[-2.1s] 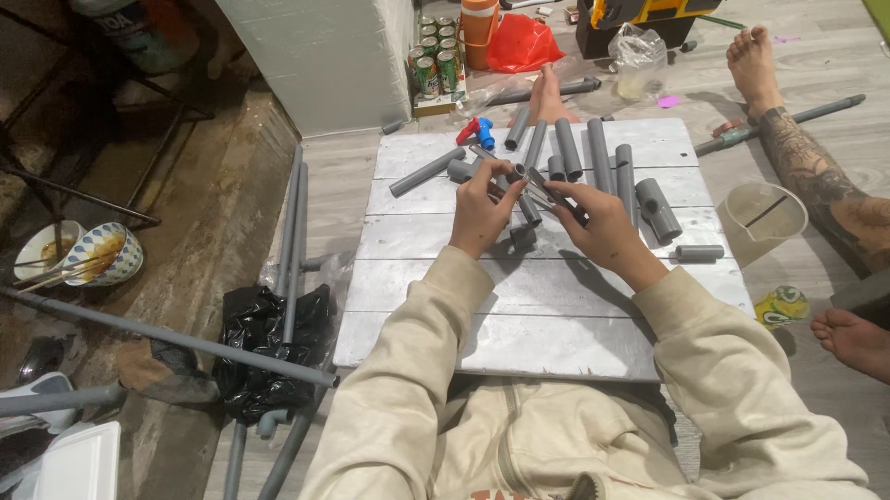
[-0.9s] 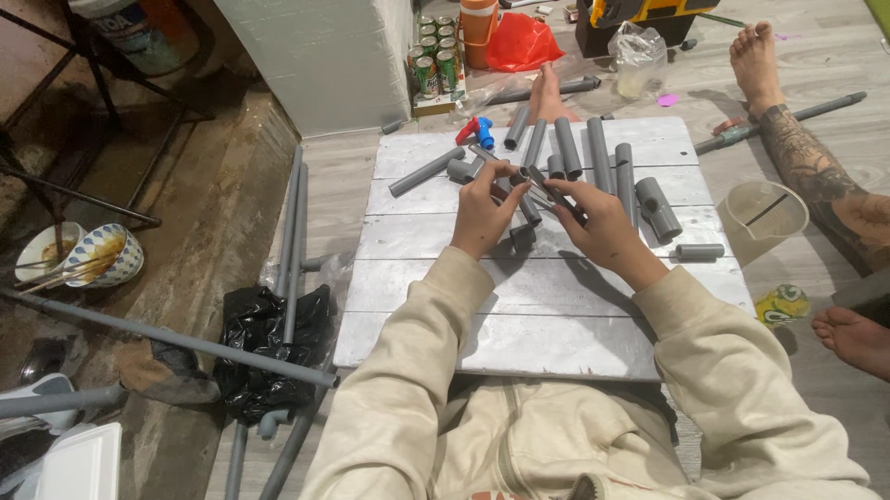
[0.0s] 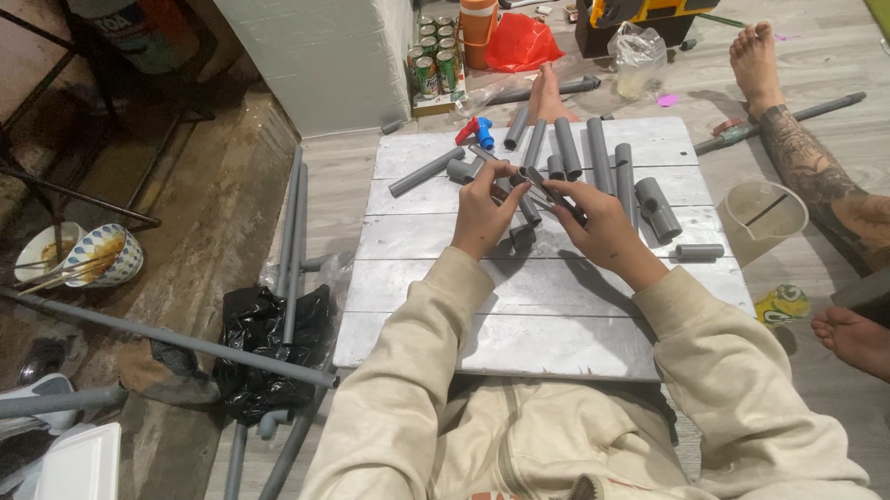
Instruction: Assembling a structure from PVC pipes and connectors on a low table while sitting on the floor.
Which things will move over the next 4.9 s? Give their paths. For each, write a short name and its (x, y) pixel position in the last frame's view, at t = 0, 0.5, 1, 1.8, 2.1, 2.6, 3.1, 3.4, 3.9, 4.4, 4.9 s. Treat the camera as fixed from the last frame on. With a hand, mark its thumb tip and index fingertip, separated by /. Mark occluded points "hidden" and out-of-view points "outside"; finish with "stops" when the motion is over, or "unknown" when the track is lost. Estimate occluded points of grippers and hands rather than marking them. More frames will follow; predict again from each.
short grey PVC connector with side hole: (510, 182) (515, 189) (511, 182) (504, 178) (507, 181) (522, 194) (530, 204) stops
long knife with black handle: (535, 193) (535, 193) (535, 193) (536, 194) (536, 189) (535, 154) (532, 156) (532, 162) (530, 165) stops
small flat dark blade: (553, 194) (554, 195) (557, 195) (553, 249) stops
left hand: (528, 184)/(511, 176) (532, 189)/(517, 180) (525, 184)/(511, 177) (519, 179)/(504, 173) (522, 181)/(506, 175) (538, 196)/(525, 185) (545, 210)/(536, 197) stops
right hand: (554, 205)/(544, 184) (554, 206)/(544, 184) (556, 205)/(546, 182) (572, 226)/(575, 214) (574, 222)/(575, 210) (572, 200)/(572, 185) (568, 200)/(572, 190) (566, 202)/(569, 191) (565, 203)/(567, 194) stops

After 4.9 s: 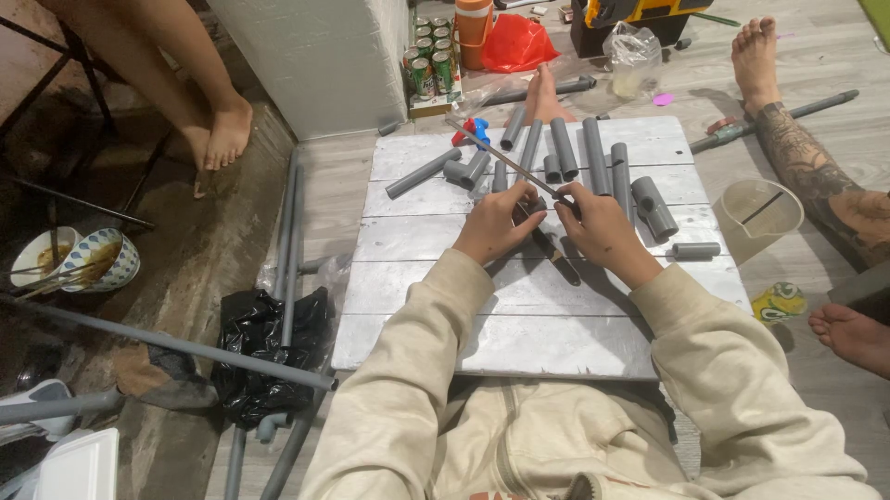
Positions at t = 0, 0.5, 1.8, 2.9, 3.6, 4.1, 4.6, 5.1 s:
short grey PVC connector with side hole: (528, 208) (506, 187) (529, 213) (531, 225) (525, 205) (518, 203) (520, 204) (548, 206)
long knife with black handle: (523, 169) (523, 201) (541, 203) stops
grey PVC pipe with notch: (620, 182) (620, 182) (619, 194) (606, 172) (622, 148) (571, 184) (566, 184) (588, 162)
short grey PVC ring: (518, 239) (518, 239) hidden (527, 259) (533, 279) stops
left hand: (540, 216)/(533, 202) (517, 195)/(507, 183) (543, 220)/(539, 207) (550, 227)/(554, 212) (540, 210)/(542, 200) (531, 203)/(533, 195) (531, 203)/(533, 196) (572, 245)/(567, 183)
right hand: (559, 206)/(558, 195) (555, 226)/(555, 213) (621, 200)/(636, 201) (612, 190)/(629, 188) (636, 165)/(642, 170) (586, 201)/(601, 200) (578, 220)/(599, 209) (558, 205)/(569, 209)

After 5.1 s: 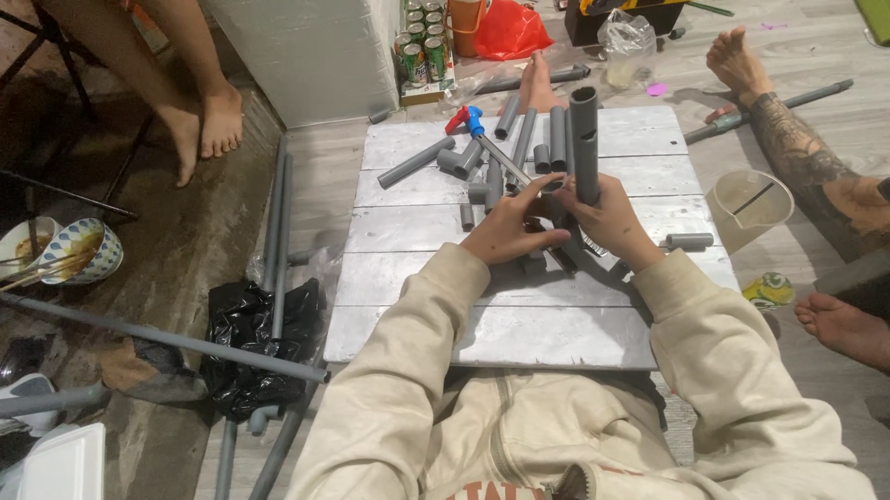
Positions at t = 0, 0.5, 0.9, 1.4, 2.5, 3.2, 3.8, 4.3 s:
short grey PVC connector with side hole: (545, 197) (541, 196) (517, 180) (514, 184) (527, 207) (529, 207) (512, 194) (523, 168)
grey PVC pipe with notch: (585, 153) (585, 159) (593, 170) (591, 177) (603, 197) (601, 200) (595, 193) (598, 181)
left hand: (568, 237)/(564, 174) (531, 203)/(547, 178) (508, 184)/(524, 166) (506, 188)/(519, 171) (517, 208)/(536, 190) (517, 211)/(534, 193) (478, 172)/(483, 153) (422, 174)/(416, 167)
right hand: (554, 197)/(565, 201) (579, 180)/(599, 183) (628, 186)/(627, 181) (642, 190)/(626, 172) (640, 203)/(629, 196) (626, 210)/(614, 193) (626, 198)/(617, 184) (634, 195)/(626, 186)

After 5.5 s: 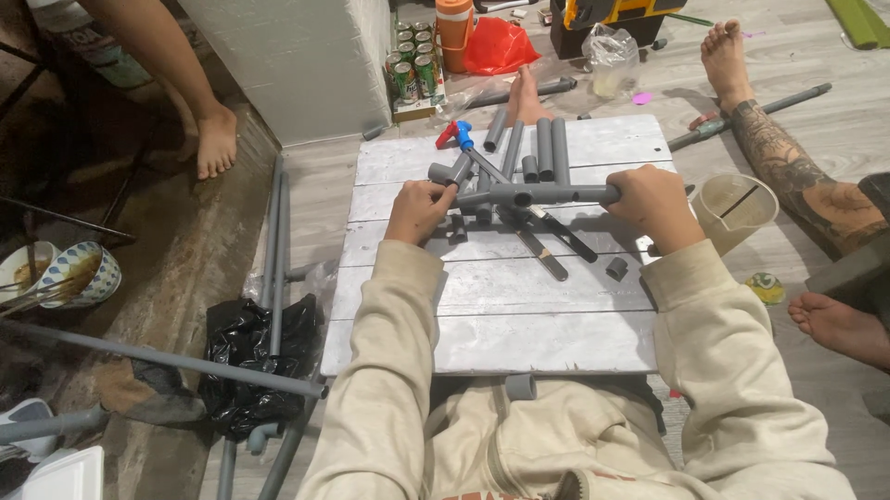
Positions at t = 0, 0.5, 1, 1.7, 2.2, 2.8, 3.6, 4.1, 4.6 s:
short grey PVC connector with side hole: (515, 194) (524, 165) (527, 159) (565, 121) (559, 127) (562, 122) (537, 150) (516, 189) (513, 191)
grey PVC pipe with notch: (588, 193) (598, 177) (601, 176) (626, 155) (621, 159) (623, 156) (606, 171) (590, 193) (586, 193)
thin grey PVC pipe: (452, 178) (427, 159) (424, 171) (419, 179) stops
long plain grey PVC pipe: (560, 154) (560, 154) (560, 154) (560, 154) (563, 165) (570, 171) (465, 197) (443, 186) (444, 185)
left hand: (455, 184)/(444, 214) (404, 166)/(413, 186) (419, 187)/(410, 176) (561, 218)/(568, 184) (574, 202)/(565, 198) (546, 170)/(544, 162) (407, 161)/(409, 152) (383, 165)/(374, 160) (386, 165)/(374, 159)
right hand: (617, 202)/(611, 189) (630, 192)/(624, 180) (633, 192)/(626, 181) (649, 180)/(652, 166) (649, 185)/(646, 178) (651, 183)/(647, 173) (637, 192)/(626, 177) (617, 206)/(606, 186) (613, 205)/(603, 185)

